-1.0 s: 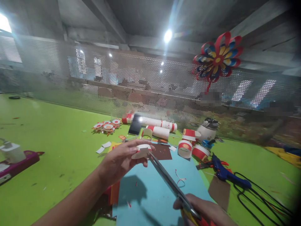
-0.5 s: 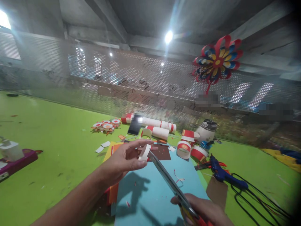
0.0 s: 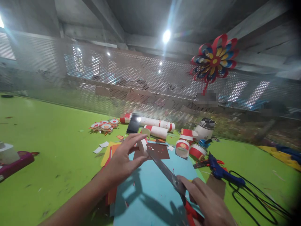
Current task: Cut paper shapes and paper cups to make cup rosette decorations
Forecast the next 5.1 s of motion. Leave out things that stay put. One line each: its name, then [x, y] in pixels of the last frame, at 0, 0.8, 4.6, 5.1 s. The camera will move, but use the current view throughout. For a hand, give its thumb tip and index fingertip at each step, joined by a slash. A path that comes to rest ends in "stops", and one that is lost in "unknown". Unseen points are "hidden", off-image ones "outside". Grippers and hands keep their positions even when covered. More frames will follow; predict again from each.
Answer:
white paper cup base: [143, 146] [145, 149] [147, 150] [147, 152]

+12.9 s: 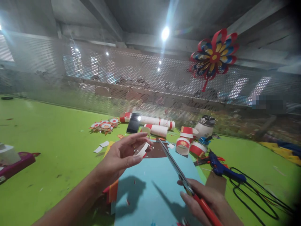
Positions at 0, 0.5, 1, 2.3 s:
left hand: [143, 159]/[147, 136] [144, 159]/[147, 133] [151, 162]/[154, 139] [147, 161]/[149, 136]

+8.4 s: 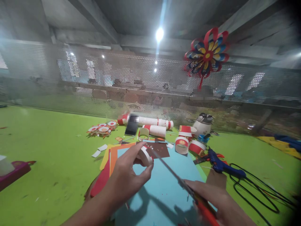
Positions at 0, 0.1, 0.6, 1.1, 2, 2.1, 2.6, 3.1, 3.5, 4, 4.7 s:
scissors with red and yellow handles: [186, 187] [191, 175] [179, 182] [183, 179] [174, 162] [179, 159] [186, 153] [180, 167] [189, 173] [193, 174] [182, 178]
white paper cup base: [145, 156] [143, 153] [148, 156] [145, 155] [131, 144] [134, 147] [139, 153] [140, 151] [166, 174] [171, 180] [167, 193]
left hand: [150, 163]/[149, 143] [148, 161]/[147, 141] [152, 169]/[151, 147] [143, 157]/[148, 143] [129, 140]/[136, 134] [130, 140]/[140, 136] [137, 160]/[143, 142] [136, 150]/[143, 143] [171, 195]/[169, 160] [171, 202]/[167, 154] [164, 177]/[178, 181]
right hand: [188, 207]/[175, 188] [192, 192]/[180, 175] [188, 189]/[177, 176] [185, 178]/[178, 163] [177, 167]/[172, 156] [182, 166]/[175, 154] [184, 161]/[180, 150] [177, 173]/[172, 162] [182, 177]/[172, 168] [181, 184]/[177, 170] [175, 193]/[166, 169]

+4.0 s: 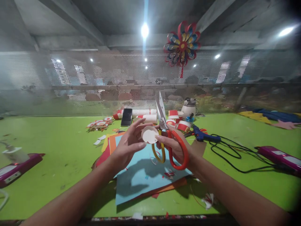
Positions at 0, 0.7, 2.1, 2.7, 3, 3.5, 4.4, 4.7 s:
scissors with red and yellow handles: [166, 131] [161, 137] [155, 150] stops
white paper cup base: [150, 135] [151, 149] [127, 125] [128, 126] [127, 126] [128, 128] stops
left hand: [147, 143]/[146, 119] [148, 139]/[159, 140] [125, 127]/[130, 119] [125, 127]/[130, 119] stops
right hand: [157, 137]/[156, 131] [156, 147]/[150, 135] [147, 154]/[152, 154] [146, 154]/[152, 153] [146, 155]/[151, 154] [146, 154]/[151, 154] stops

